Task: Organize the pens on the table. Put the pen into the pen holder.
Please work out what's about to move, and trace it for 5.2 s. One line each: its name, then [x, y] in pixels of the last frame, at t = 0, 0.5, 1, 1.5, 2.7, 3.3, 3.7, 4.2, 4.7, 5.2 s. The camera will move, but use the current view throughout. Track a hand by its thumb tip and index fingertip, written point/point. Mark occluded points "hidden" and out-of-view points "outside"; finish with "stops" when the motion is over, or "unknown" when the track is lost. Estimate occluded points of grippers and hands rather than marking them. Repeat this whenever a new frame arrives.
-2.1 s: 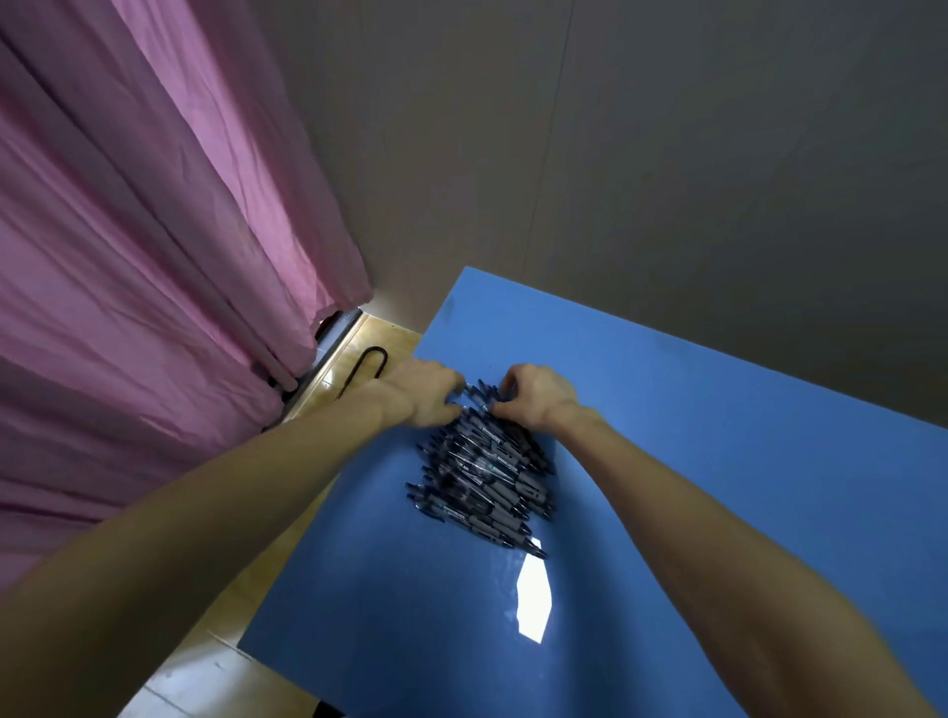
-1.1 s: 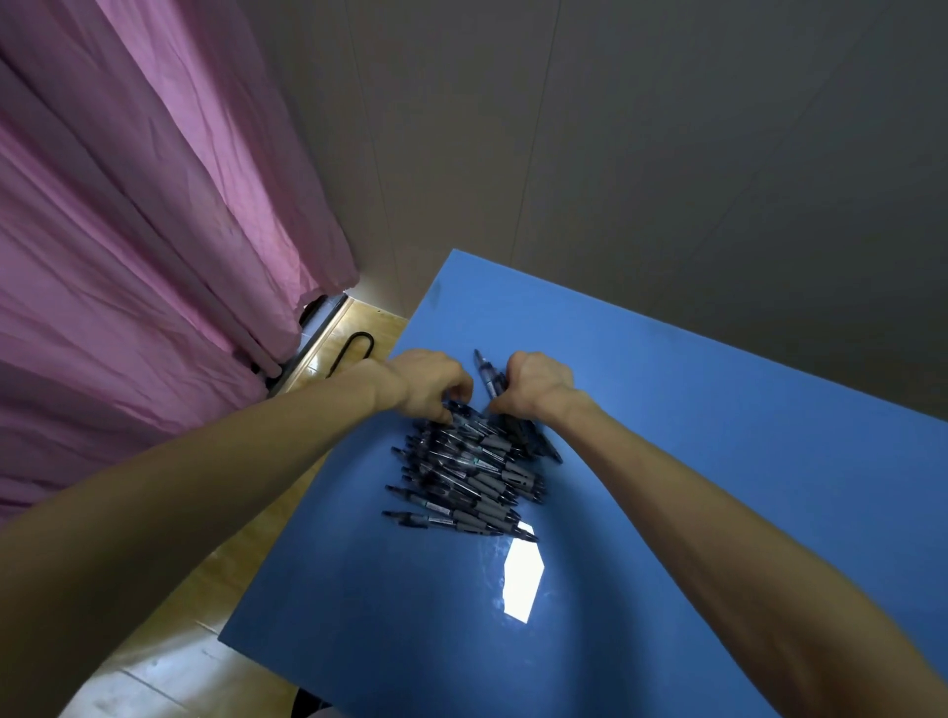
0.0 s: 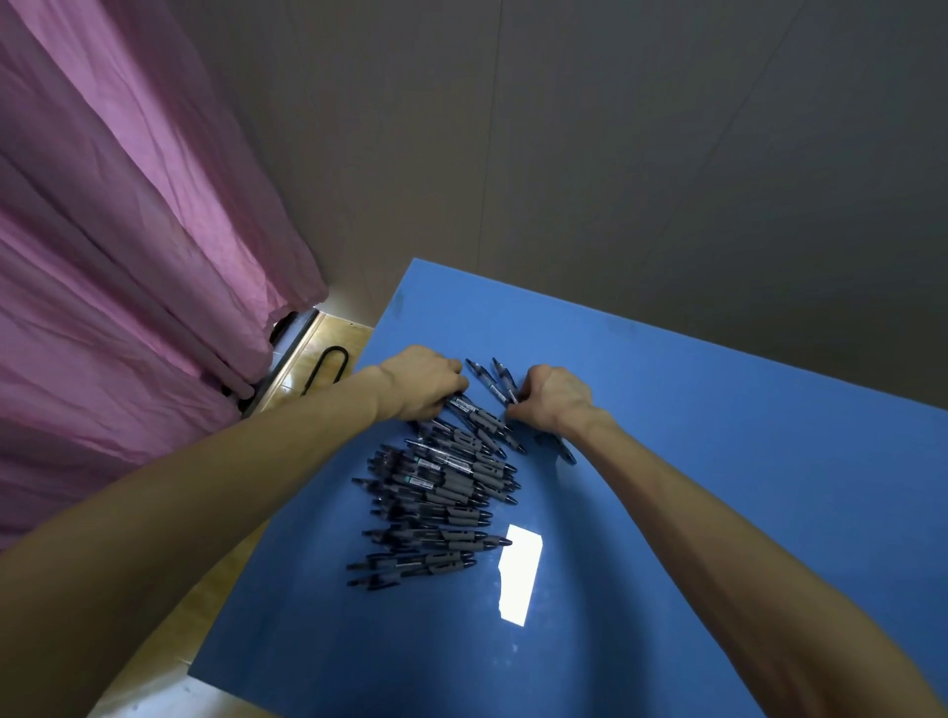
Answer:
bunch of black pens: [517, 406] [523, 405] [533, 391] [550, 400] [599, 400] [601, 408] [617, 419] [677, 428] outside hidden
bunch of black pens: [477, 417] [484, 418] [495, 417] [505, 415] [527, 420] [538, 419] [550, 418] [593, 416] [699, 557] outside
left hand: [441, 395]/[452, 386] [449, 396]/[470, 380] [459, 391]/[485, 353] [510, 381]/[466, 355] [542, 387]/[532, 372] [555, 398]/[541, 387] [562, 399]/[551, 391] [613, 378]/[595, 384] [775, 520]/[734, 506] unknown
right hand: [508, 413]/[527, 409] [516, 410]/[539, 412] [534, 408]/[555, 411] [531, 391]/[566, 394] [596, 391]/[611, 398] [590, 400]/[612, 402] [617, 419]/[629, 421] [681, 422]/[676, 437] outside/[947, 659] unknown

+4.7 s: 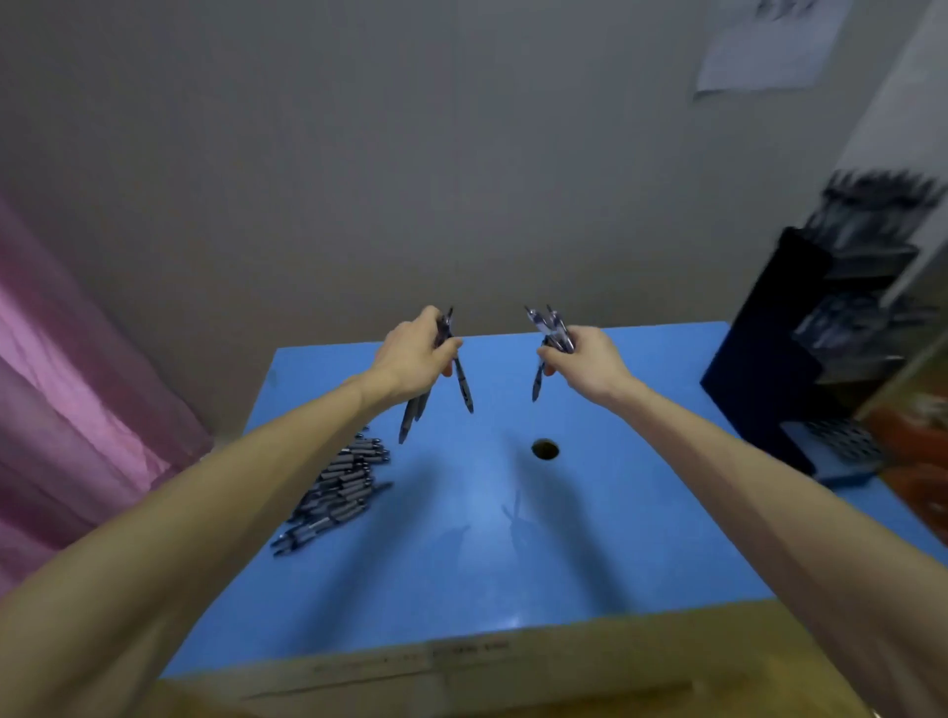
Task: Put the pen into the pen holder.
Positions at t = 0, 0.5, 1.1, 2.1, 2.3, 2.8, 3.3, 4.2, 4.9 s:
bunch of black pens: [551, 340] [927, 423] outside outside [945, 363] [924, 371] [914, 379] outside outside
bunch of black pens: [440, 370] [719, 421] outside [905, 395] [901, 394] [889, 392] [869, 408] [877, 411] [895, 396]
left hand: [457, 336]/[444, 341] [760, 380]/[731, 389] outside [914, 380]/[906, 385] [910, 379]/[898, 385] [896, 386]/[884, 389] [879, 406]/[866, 409] [896, 383]/[872, 408] [912, 379]/[889, 402]
right hand: [552, 354]/[552, 368] [909, 418]/[937, 461] outside outside [937, 376]/outside [914, 388]/[918, 389] [901, 398]/[897, 395] outside/[927, 403] [934, 401]/[931, 409]

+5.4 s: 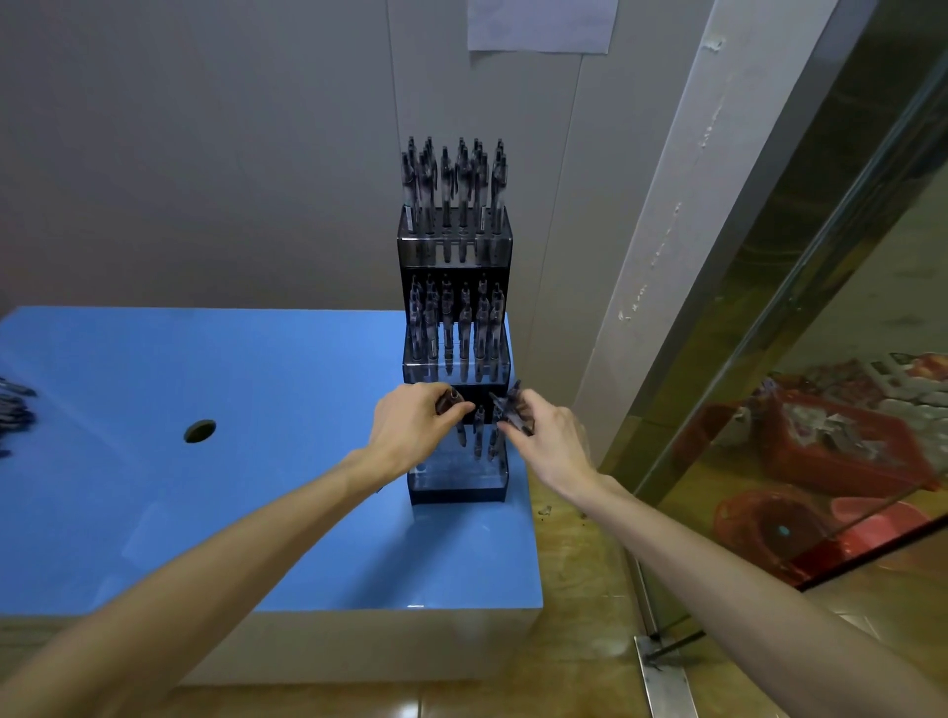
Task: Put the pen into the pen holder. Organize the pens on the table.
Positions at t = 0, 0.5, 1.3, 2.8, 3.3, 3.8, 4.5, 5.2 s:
bunch of black pens: [511, 412] [504, 426] [510, 437] [489, 428] [484, 437] [481, 437] [472, 447] [472, 447]
bunch of black pens: [450, 410] [455, 413] [405, 452] [436, 412] [441, 425] [446, 429] [449, 441] [449, 441]
left hand: [469, 398]/[442, 417] [482, 401]/[447, 422] [421, 399]/[426, 411] [456, 400]/[444, 394] [457, 421]/[443, 414] [458, 421]/[442, 414] [368, 481]/[341, 448] outside
right hand: [498, 422]/[510, 408] [497, 434]/[503, 428] [498, 440]/[508, 425] [481, 409]/[487, 398] [475, 429]/[480, 419] [483, 436]/[488, 410] [452, 475]/[465, 415] [59, 577]/[93, 483]

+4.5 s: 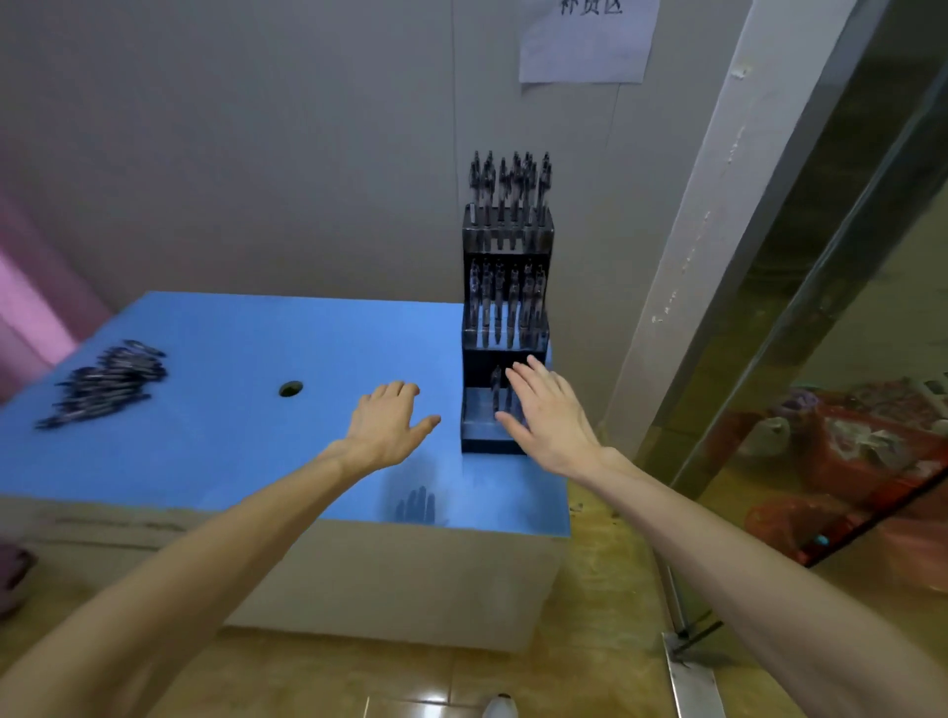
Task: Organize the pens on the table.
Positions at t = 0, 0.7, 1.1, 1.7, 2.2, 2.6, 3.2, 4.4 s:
bunch of black pens: hidden hidden hidden hidden [124, 343] [136, 350] [158, 338] [170, 340]
bunch of black pens: hidden hidden hidden hidden hidden [130, 367] [137, 366] [152, 363]
left hand: [434, 413]/[412, 391] [84, 492]/[50, 457] outside outside [64, 344]/[69, 331] [91, 354]/[95, 353] [116, 348]/[123, 347] [132, 358]/[150, 349]
right hand: [501, 407]/[512, 364] [231, 445]/[249, 389] [59, 430]/[95, 382] [55, 363]/[94, 338] [124, 338]/[142, 327] [117, 348]/[139, 337] [147, 340]/[166, 327] [166, 343]/[179, 333]

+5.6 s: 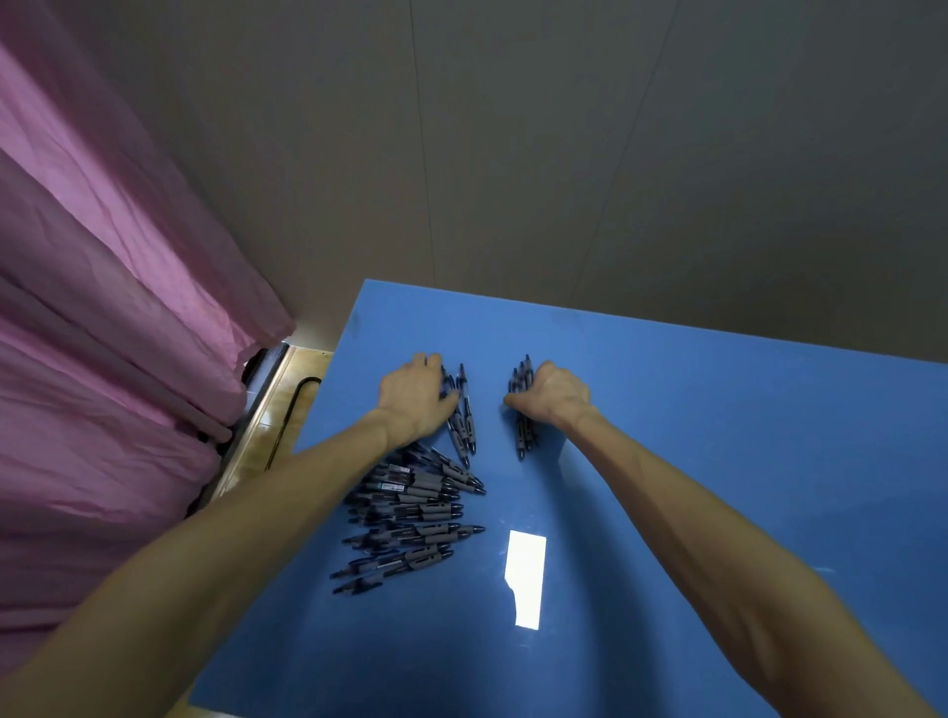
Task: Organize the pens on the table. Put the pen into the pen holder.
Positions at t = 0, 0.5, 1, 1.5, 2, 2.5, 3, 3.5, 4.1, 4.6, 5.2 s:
bunch of black pens: [523, 406] [537, 398] [541, 402] [552, 397] [660, 451] outside hidden hidden outside outside outside
bunch of black pens: [459, 415] [487, 386] [489, 382] [483, 390] [540, 422] outside hidden hidden outside outside outside
left hand: [454, 386]/[435, 369] [494, 401]/[476, 373] [473, 393]/[479, 368] [485, 371]/[483, 379] [546, 389]/[538, 395] outside unknown
right hand: [509, 396]/[539, 391] [531, 388]/[543, 388] [535, 387]/[548, 391] [545, 379]/[557, 386] [650, 405]/[663, 443] outside unknown

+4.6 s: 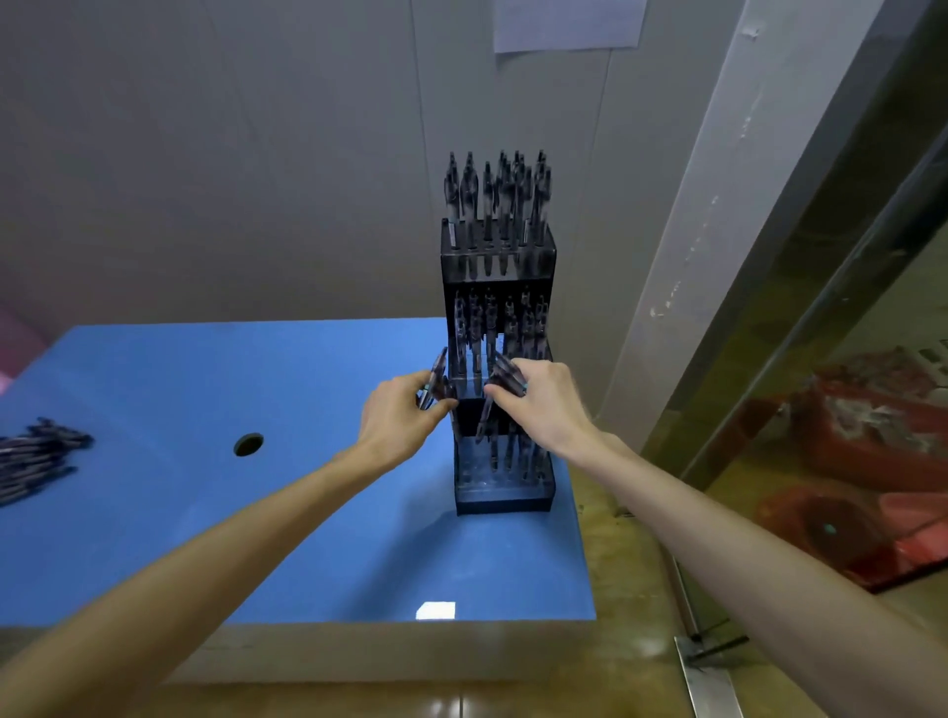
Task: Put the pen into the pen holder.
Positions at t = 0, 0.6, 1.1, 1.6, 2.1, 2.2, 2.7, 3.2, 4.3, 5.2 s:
bunch of black pens: [504, 385] [491, 400] [481, 405] [514, 388] [518, 408] [514, 411] [497, 410] [482, 415] [513, 401] [538, 430]
bunch of black pens: [436, 386] [443, 402] [454, 414] [428, 416] [432, 418] [433, 419] [446, 426] [456, 423] [454, 440] [467, 442]
left hand: [453, 396]/[444, 402] [456, 409]/[438, 423] [470, 421]/[439, 436] [427, 396]/[417, 429] [456, 412]/[434, 424] [457, 413]/[437, 427] [463, 426]/[441, 429] [464, 427]/[446, 432] [463, 438]/[447, 443] [475, 431]/[483, 414]
right hand: [489, 384]/[512, 399] [481, 404]/[503, 416] [476, 416]/[499, 419] [497, 374]/[520, 410] [503, 393]/[532, 418] [499, 402]/[526, 422] [492, 411]/[500, 412] [486, 427]/[501, 428] [500, 388]/[519, 424] [526, 421]/[532, 419]

